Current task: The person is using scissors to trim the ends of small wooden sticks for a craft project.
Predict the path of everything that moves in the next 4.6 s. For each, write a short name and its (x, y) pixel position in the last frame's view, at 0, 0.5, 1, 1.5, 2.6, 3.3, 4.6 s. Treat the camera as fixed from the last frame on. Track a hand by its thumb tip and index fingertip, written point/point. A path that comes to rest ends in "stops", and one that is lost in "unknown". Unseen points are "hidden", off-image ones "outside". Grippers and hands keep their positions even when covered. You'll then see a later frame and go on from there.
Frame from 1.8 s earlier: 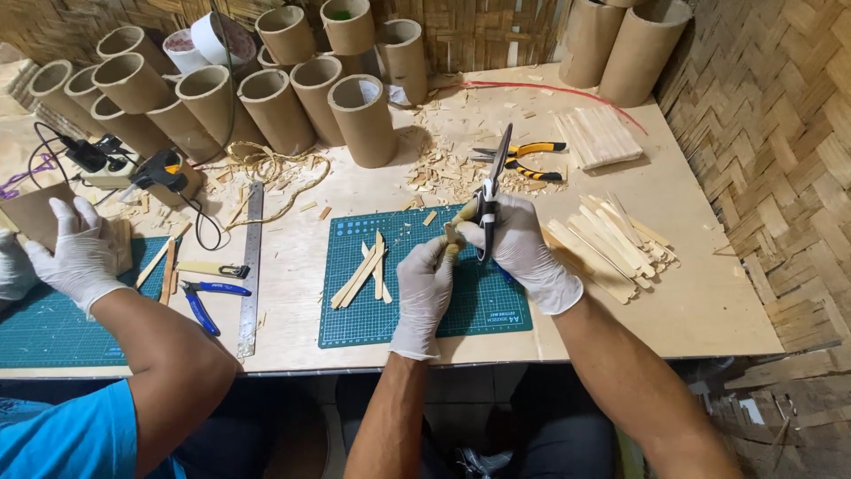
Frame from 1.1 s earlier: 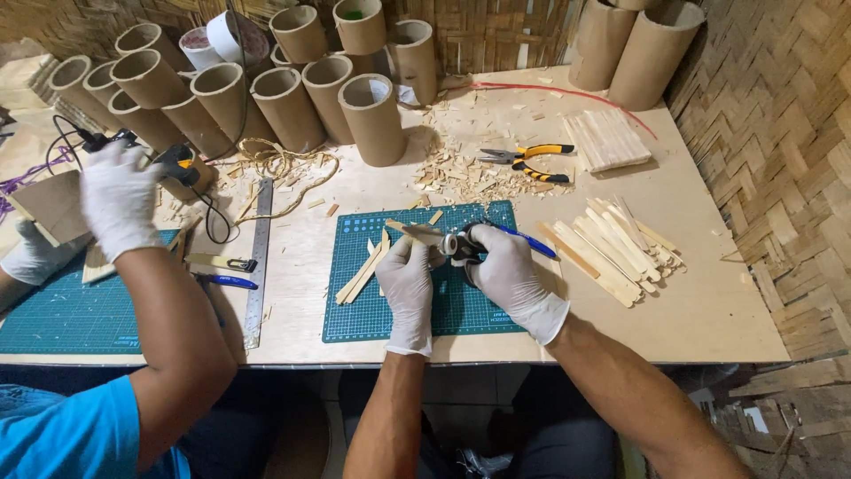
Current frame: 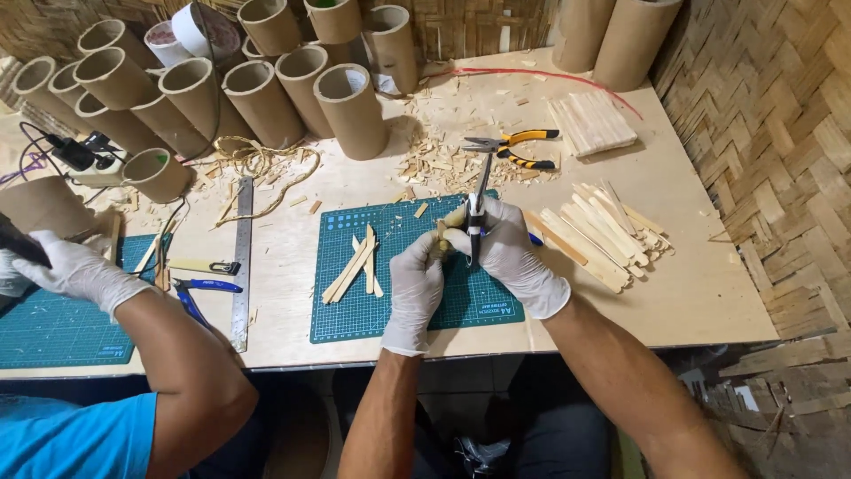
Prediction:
black and white scissors: (476, 213) (477, 214) (475, 211) (477, 213) (480, 187) (452, 263) (462, 254)
brown pointed wooden stick: (440, 233) (441, 231) (438, 233) (440, 244) (434, 224) (408, 237) hidden
pale wooden stick: (441, 230) (442, 229) (439, 230) hidden (435, 219) (412, 232) (439, 227)
left hand: (441, 242)/(453, 241) (449, 244)/(454, 239) (444, 242)/(452, 241) (444, 247)/(449, 249) (432, 231)/(444, 237) (409, 243)/(419, 254) (442, 237)/(447, 246)
right hand: (444, 236)/(450, 220) (443, 236)/(451, 220) (441, 238)/(447, 219) (446, 241)/(452, 221) (456, 223)/(469, 225) (446, 295)/(467, 307) (452, 280)/(474, 308)

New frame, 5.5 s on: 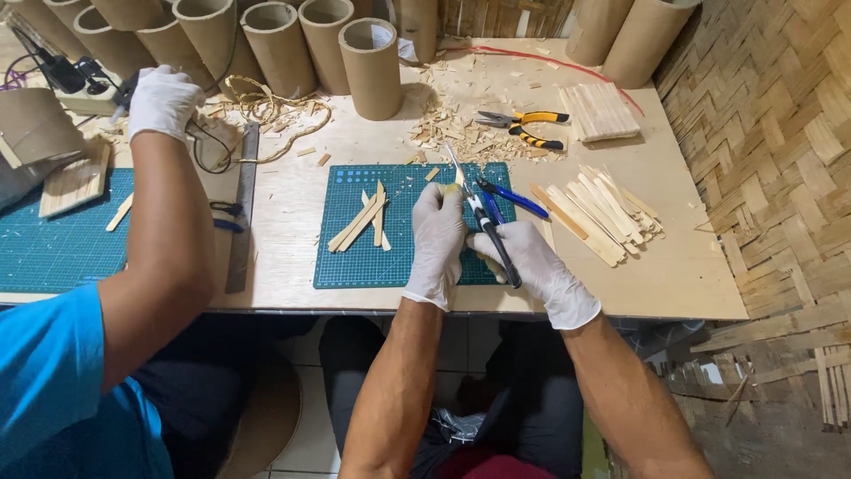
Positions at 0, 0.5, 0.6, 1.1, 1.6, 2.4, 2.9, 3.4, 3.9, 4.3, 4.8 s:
black and white scissors: (476, 208) (480, 199) (486, 194) (515, 196) (527, 194) stops
brown pointed wooden stick: hidden hidden hidden (440, 176) (423, 174) (399, 168) (402, 169) (392, 174) (401, 174) (395, 166) (433, 198)
pale wooden stick: (459, 178) (462, 175) (460, 173) (446, 171) (440, 168) (421, 162) (425, 162) (414, 164) (422, 165) (437, 167) (437, 167)
tan wooden stick: hidden hidden hidden hidden hidden hidden hidden hidden hidden (619, 192) (453, 191)
left hand: (456, 193)/(456, 201) (461, 188)/(463, 196) (458, 187)/(460, 194) (439, 179)/(454, 184) (425, 171)/(436, 177) (410, 169)/(417, 172) (412, 173)/(419, 175) (408, 175)/(412, 174) (416, 175)/(409, 171) (399, 166)/(398, 156) (439, 190)/(429, 181)
right hand: (469, 241)/(482, 261) (473, 236)/(486, 254) (472, 232)/(486, 248) (483, 245)/(513, 256) (514, 239)/(518, 228) (608, 191)/(618, 218) (634, 172)/(625, 220) (582, 201)/(620, 213) (599, 218)/(603, 215) (609, 209)/(612, 203) (459, 202)/(453, 193)

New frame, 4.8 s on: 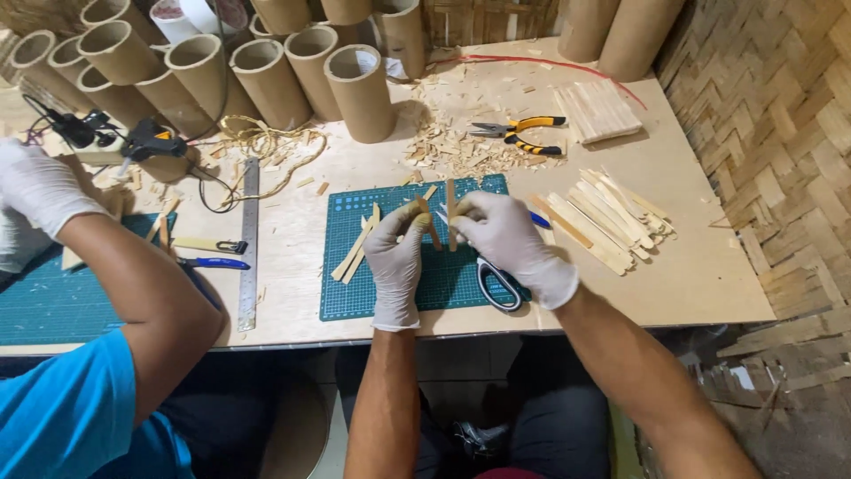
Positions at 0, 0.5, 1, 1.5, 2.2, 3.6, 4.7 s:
brown pointed wooden stick: (429, 224) (431, 227) (434, 224) (432, 219) (411, 216) (418, 216) (421, 211)
tan wooden stick: (451, 214) (447, 210) (443, 217) (433, 218) (413, 217) (420, 217) (422, 210)
left hand: (435, 215)/(424, 206) (437, 218)/(431, 213) (436, 219)/(432, 214) (438, 218)/(432, 209) (406, 205)/(401, 201) (420, 214)/(412, 197) (435, 218)/(429, 209)
right hand: (457, 225)/(451, 216) (448, 218)/(446, 211) (451, 221)/(443, 215) (445, 228)/(430, 224) (453, 225)/(440, 206) (439, 239)/(441, 234) (427, 210)/(423, 199)

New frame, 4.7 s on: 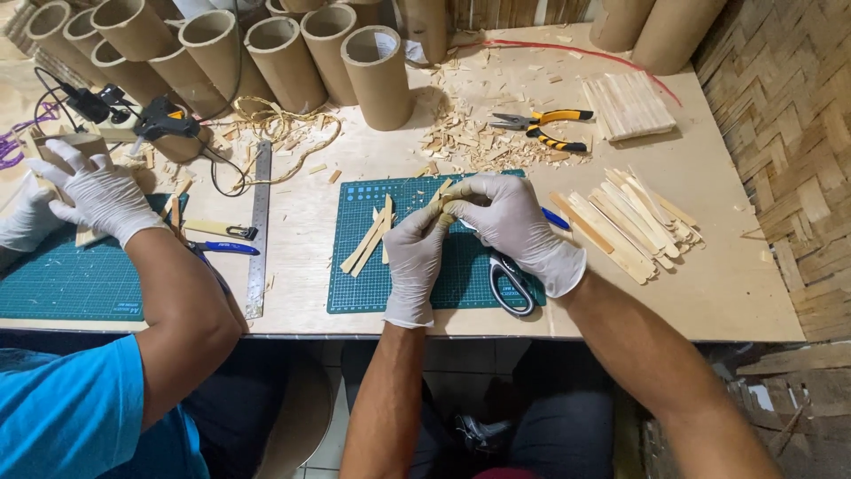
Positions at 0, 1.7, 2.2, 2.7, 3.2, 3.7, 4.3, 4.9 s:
black and white scissors: (492, 255) (492, 255) (492, 255) (492, 255) (492, 255) (497, 250) (536, 195) (504, 173)
brown pointed wooden stick: (441, 205) (441, 198) (441, 200) (440, 198) (442, 198) (443, 201) (452, 202) (483, 223)
tan wooden stick: (443, 205) (443, 198) (443, 200) (442, 198) (443, 198) (444, 201) (452, 199) (484, 222)
left hand: (456, 214)/(450, 203) (451, 215)/(452, 201) (451, 214)/(453, 202) (450, 214)/(451, 202) (448, 216)/(452, 205) (451, 218)/(453, 208) (459, 220)/(467, 217) (487, 235)/(491, 232)
right hand: (448, 205)/(444, 194) outside (493, 241)/(509, 229) outside (515, 289)/(531, 257) (515, 285)/(537, 270) (543, 216)/(537, 223) (482, 215)/(505, 184)

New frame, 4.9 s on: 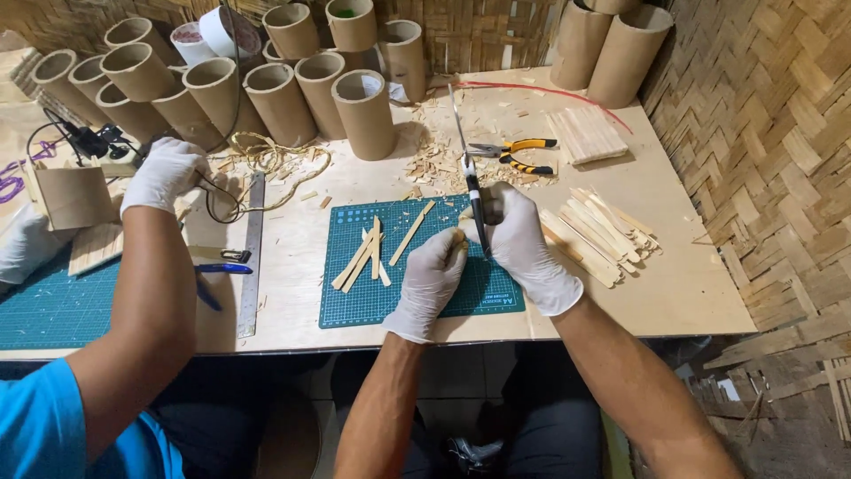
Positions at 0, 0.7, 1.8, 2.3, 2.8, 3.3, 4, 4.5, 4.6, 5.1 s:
black and white scissors: (472, 181) (453, 167) (460, 196) (457, 192) (459, 191) (474, 181) (537, 219) (498, 282) (498, 282) (493, 274)
brown pointed wooden stick: (459, 234) (454, 229) (464, 242) (465, 240) (464, 240) (472, 231) (480, 248) (464, 244) stops
tan wooden stick: (460, 233) (455, 228) hidden hidden hidden (474, 227) (481, 245) (465, 241) stops
left hand: (463, 245)/(466, 241) (447, 229)/(462, 232) (470, 242)/(480, 253) (469, 242)/(479, 258) (467, 240)/(479, 251) (471, 238)/(485, 253) (478, 260)/(485, 268) (463, 256)/(474, 263) (464, 256)/(476, 263) (462, 254)/(472, 255)
right hand: (458, 227)/(476, 200) (452, 224)/(459, 195) (463, 241)/(471, 213) (460, 238)/(469, 209) (456, 236)/(467, 207) (466, 230)/(479, 205) (551, 253)/(538, 261) (508, 319)/(508, 324) (503, 318)/(505, 320) (497, 315)/(503, 317)

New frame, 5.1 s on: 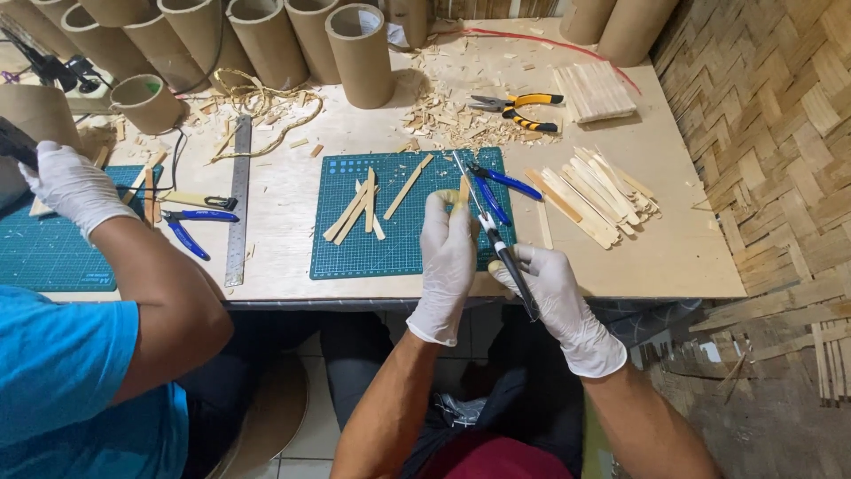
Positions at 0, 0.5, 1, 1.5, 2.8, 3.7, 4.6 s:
black and white scissors: (489, 228) (491, 226) (493, 224) (488, 223) (473, 194) (462, 177) (450, 174)
brown pointed wooden stick: (464, 192) (465, 190) (468, 187) (463, 186) (454, 167) (444, 154) (435, 155)
tan wooden stick: (465, 188) (466, 186) (469, 183) (464, 182) (455, 164) (446, 150) (435, 152)
left hand: (459, 203)/(469, 205) (464, 197)/(474, 206) (466, 193)/(465, 184) (464, 193)/(461, 183) (455, 181)/(454, 188) (445, 166)/(441, 173) (436, 171)/(431, 174)
right hand: (491, 269)/(497, 271) (491, 270)/(497, 268) (494, 268)/(498, 264) (489, 264)/(494, 264) (474, 233)/(484, 247) (457, 208)/(476, 230) (461, 209)/(466, 223)

